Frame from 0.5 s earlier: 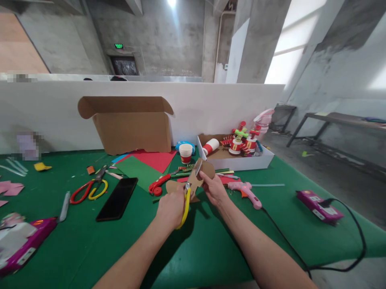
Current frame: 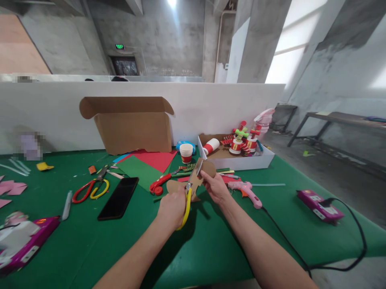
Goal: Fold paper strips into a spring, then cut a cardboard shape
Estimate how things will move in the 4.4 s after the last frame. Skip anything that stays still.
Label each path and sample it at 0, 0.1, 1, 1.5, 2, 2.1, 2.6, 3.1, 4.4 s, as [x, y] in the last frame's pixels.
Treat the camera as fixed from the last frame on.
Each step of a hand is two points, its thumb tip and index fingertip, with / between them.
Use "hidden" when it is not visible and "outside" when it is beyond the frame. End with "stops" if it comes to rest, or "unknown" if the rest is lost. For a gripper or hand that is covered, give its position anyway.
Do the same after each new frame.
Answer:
yellow-handled scissors: [189, 192] [189, 192] [189, 193] [190, 193] [193, 192] [192, 191] [194, 184] [192, 187] [192, 191]
brown cardboard cutout: [195, 180] [195, 180] [196, 180] [198, 179] [199, 179] [200, 179] [201, 175] [199, 177] [199, 178]
left hand: [186, 195]/[182, 193] [186, 195]/[182, 193] [188, 196]/[183, 194] [191, 196]/[185, 196] [194, 194]/[187, 194] [194, 194]/[187, 193] [196, 186]/[190, 190] [193, 191]/[187, 189] [190, 194]/[186, 193]
right hand: [200, 171]/[200, 169] [200, 171]/[200, 169] [203, 173]/[203, 170] [205, 173]/[206, 171] [206, 168]/[207, 164] [205, 168]/[207, 164] [203, 170]/[203, 166] [200, 172]/[200, 168] [204, 174]/[203, 171]

